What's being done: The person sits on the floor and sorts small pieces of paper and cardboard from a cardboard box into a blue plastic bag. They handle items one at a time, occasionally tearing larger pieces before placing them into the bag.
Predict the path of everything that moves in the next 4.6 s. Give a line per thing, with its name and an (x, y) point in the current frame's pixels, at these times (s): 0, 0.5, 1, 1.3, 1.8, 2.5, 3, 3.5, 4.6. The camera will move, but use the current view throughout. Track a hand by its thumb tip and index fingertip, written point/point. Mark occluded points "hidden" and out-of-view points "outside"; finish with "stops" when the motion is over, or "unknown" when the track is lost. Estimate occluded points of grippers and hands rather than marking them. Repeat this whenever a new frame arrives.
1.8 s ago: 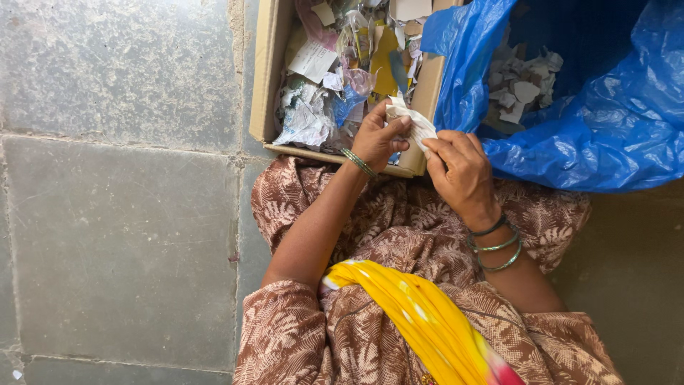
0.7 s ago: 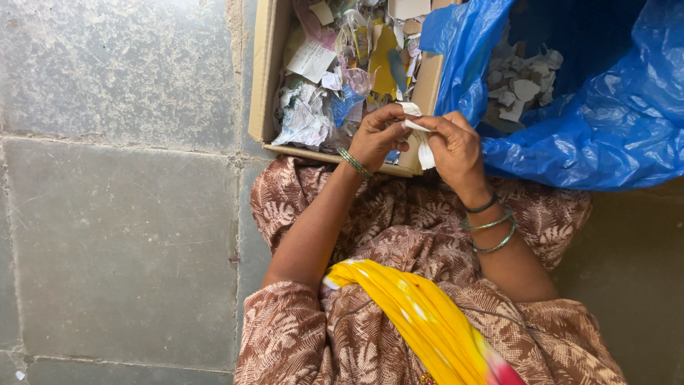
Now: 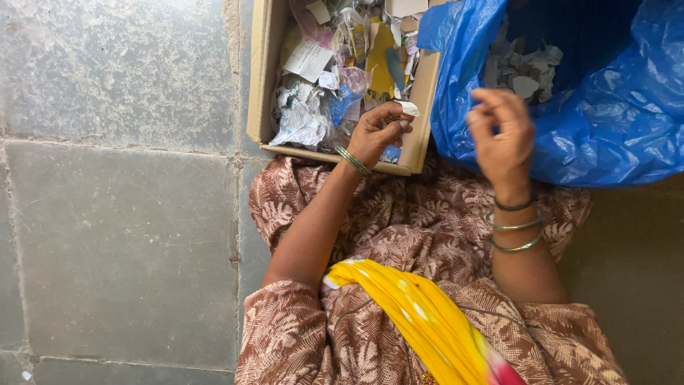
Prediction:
small torn white paper piece: (408, 108) (537, 75) hidden hidden hidden hidden hidden hidden hidden
brown cardboard scrap: hidden (400, 125) (409, 131) (423, 127) hidden hidden hidden hidden hidden
left hand: (402, 123)/(406, 117) (395, 109)/(406, 101) (402, 139)/(415, 105) (408, 141)/(418, 108) (384, 106)/(414, 105) (396, 102)/(408, 91) (398, 35)/outside (341, 65)/(348, 56) outside
right hand: (471, 107)/(473, 87) (532, 103)/(535, 90) (424, 131)/(422, 110) (433, 133)/(434, 112) (404, 151)/(406, 129) (453, 124)/(451, 111) (539, 130)/(563, 101) (547, 137)/(553, 121) (534, 149)/(536, 132)

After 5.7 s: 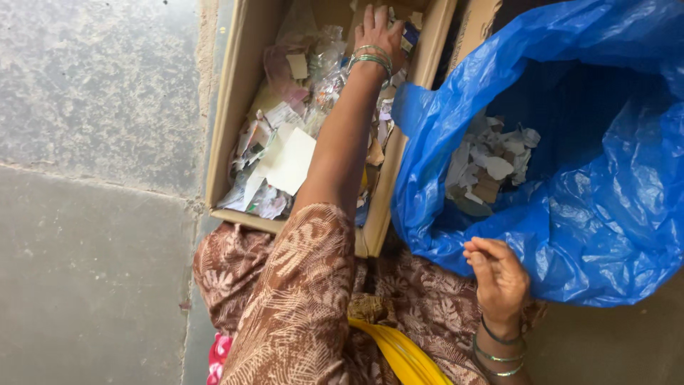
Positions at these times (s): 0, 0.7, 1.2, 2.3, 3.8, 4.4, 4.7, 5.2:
bunch of mixed paper scraps: hidden (351, 126) (367, 128) (296, 192) (310, 194) (310, 194) (314, 192) (322, 205)
translucent grey scrap: hidden hidden hidden (301, 207) (462, 227) (451, 210) (451, 210) hidden
yellow and white wrapper scrap: hidden hidden hidden (325, 187) (330, 200) (336, 236) (405, 219) hidden
orange cardboard piece: hidden hidden hidden hidden (308, 179) (318, 187) (323, 187) (339, 207)
pale lavender paper piece: hidden hidden hidden (257, 168) (276, 172) (288, 174) (291, 173) (308, 183)
left hand: (399, 53)/(399, 21) (393, 130)/(404, 111) (387, 134)/(397, 110) (274, 166)/(270, 158) (293, 171)/(291, 163) (306, 176)/(305, 169) (309, 175)/(306, 167) (326, 189)/(320, 178)
right hand: (476, 254)/(476, 240) (490, 255)/(489, 240) (476, 253)/(472, 241) (336, 263)/(332, 253) (464, 254)/(474, 234) (358, 260)/(352, 240) (411, 255)/(420, 233) (415, 258)/(415, 246)

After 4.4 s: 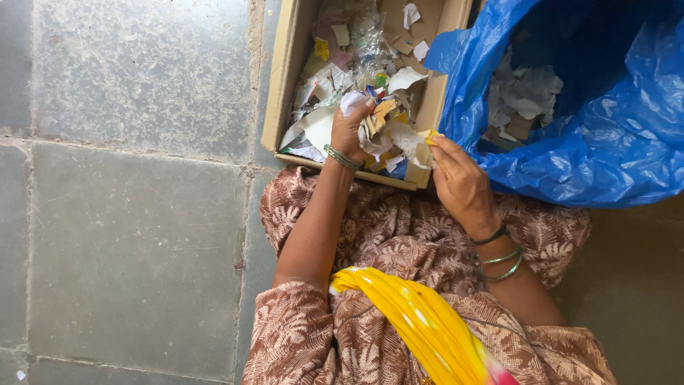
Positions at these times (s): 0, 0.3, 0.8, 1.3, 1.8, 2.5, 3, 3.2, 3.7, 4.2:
bunch of mixed paper scraps: (374, 121) (377, 119) (386, 129) (392, 132) (389, 131) (387, 128) (382, 123) (381, 123) (385, 129) (383, 129)
yellow and white wrapper scrap: (413, 141) (481, 114) hidden hidden hidden hidden hidden hidden hidden hidden
orange cardboard piece: (382, 112) (386, 113) (403, 130) (407, 131) (447, 129) hidden hidden hidden hidden hidden
cream cardboard piece: hidden hidden hidden hidden (395, 137) (395, 131) (497, 110) (583, 101) hidden hidden
pale lavender paper piece: (353, 103) (355, 103) (373, 109) (380, 109) (376, 108) (372, 107) (368, 106) (367, 105) (374, 107) (368, 106)
left hand: (371, 101)/(368, 97) (372, 101)/(368, 96) (390, 112)/(384, 103) (398, 114)/(393, 105) (394, 112)/(392, 104) (389, 108)/(385, 104) (386, 106)/(381, 100) (384, 105)/(380, 99) (392, 109)/(389, 105) (388, 104)/(387, 103)
right hand: (436, 163)/(430, 142) (488, 150)/(498, 124) (494, 149)/(494, 138) (426, 142)/(418, 127) (465, 130)/(462, 125) (399, 164)/(393, 142) (502, 143)/(503, 121) (575, 134)/(587, 112) (493, 140)/(490, 131) (399, 150)/(407, 133)

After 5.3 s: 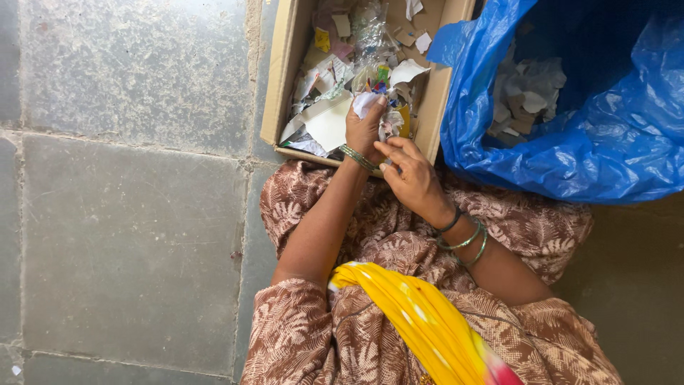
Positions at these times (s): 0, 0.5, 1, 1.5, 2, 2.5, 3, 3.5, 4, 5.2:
bunch of mixed paper scraps: (383, 118) (379, 117) (374, 117) (378, 119) (379, 117) (377, 116) (386, 114) (396, 118) stops
crumpled white paper strip: (391, 125) (387, 130) (563, 89) hidden hidden hidden hidden hidden hidden hidden
white card scrap: hidden hidden hidden hidden hidden (405, 140) (544, 108) stops
pale lavender paper piece: (364, 103) (360, 101) (352, 96) (358, 101) (360, 99) (359, 99) (370, 101) (382, 106) (379, 104) (387, 108)
left hand: (381, 99)/(376, 94) (377, 97)/(374, 94) (369, 89)/(367, 90) (376, 93)/(377, 96) (376, 92)/(376, 94) (376, 92)/(377, 92) (384, 102)/(386, 98) (398, 109)/(403, 108) (395, 103)/(399, 107) (405, 113)/(410, 112)
right hand: (387, 167)/(378, 145) (389, 158)/(377, 144) (534, 127)/(534, 104) (401, 166)/(393, 147) (497, 138)/(496, 117) (420, 166)/(411, 147) (522, 139)/(519, 121) (426, 124)/(430, 107) (440, 117)/(441, 110) (457, 112)/(468, 94)

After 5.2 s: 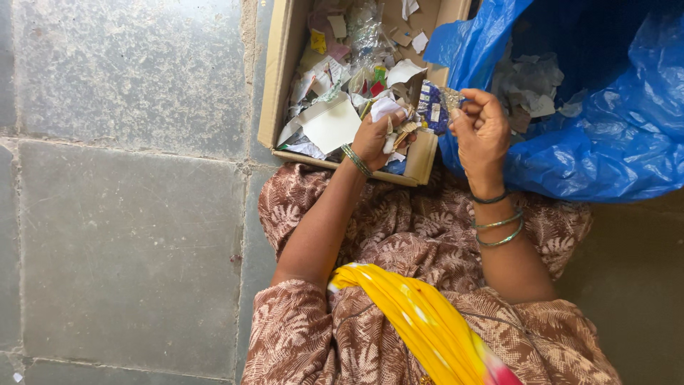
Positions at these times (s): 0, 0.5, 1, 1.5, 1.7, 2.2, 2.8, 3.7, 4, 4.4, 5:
bunch of mixed paper scraps: (394, 120) (396, 124) (396, 124) (401, 127) (398, 124) (402, 125) (416, 131) (412, 128) (413, 131) (411, 129) (405, 128)
blue printed wrapper: (435, 107) (552, 103) hidden hidden hidden hidden hidden hidden hidden hidden hidden
small orange cardboard scrap: hidden hidden hidden (404, 142) (424, 138) hidden hidden hidden hidden hidden hidden
pale lavender paper piece: (385, 108) (384, 109) (384, 111) (386, 111) (382, 108) (388, 110) (409, 127) (525, 126) hidden hidden hidden
white and tan scrap clump: hidden hidden hidden hidden hidden hidden hidden hidden hidden (416, 119) (528, 106)
left hand: (402, 113)/(408, 112) (400, 110)/(404, 107) (399, 110)/(403, 112) (402, 109)/(408, 112) (399, 108)/(403, 111) (400, 117)/(407, 113) (421, 135)/(425, 132) (412, 115)/(417, 120) (406, 111)/(417, 117) (414, 120)/(419, 117) (404, 112)/(413, 115)
right hand: (455, 111)/(465, 93) (574, 111)/(601, 91) (408, 147)/(405, 136) (413, 143)/(409, 135) (442, 136)/(437, 130) (537, 125)/(542, 111) (419, 126)/(425, 107) (550, 116)/(565, 97) (419, 143)/(436, 113) (430, 125)/(430, 121) (543, 102)/(547, 100)

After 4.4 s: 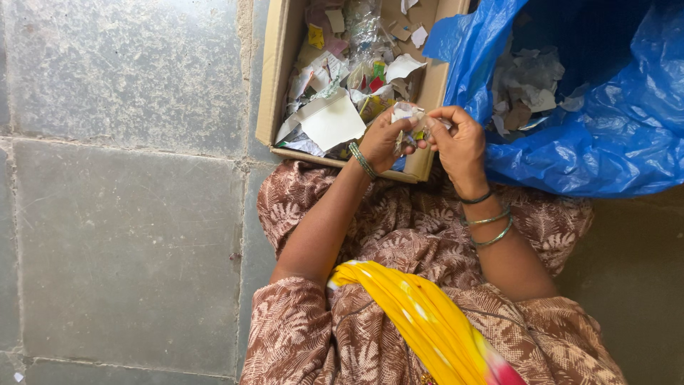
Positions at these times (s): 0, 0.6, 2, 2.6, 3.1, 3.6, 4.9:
white and tan scrap clump: (415, 115) (527, 100) hidden hidden hidden hidden hidden
left hand: (413, 117)/(418, 113) (402, 108)/(411, 111) (381, 95)/(415, 112) (395, 99)/(417, 110) (414, 118)/(414, 115) (413, 116)/(412, 111) (419, 128)/(423, 120)
right hand: (429, 121)/(429, 117) (543, 96)/(546, 93) (460, 129)/(466, 108) (414, 123)/(416, 112) (425, 112)/(424, 105) (509, 91)/(521, 78) (435, 126)/(438, 110)

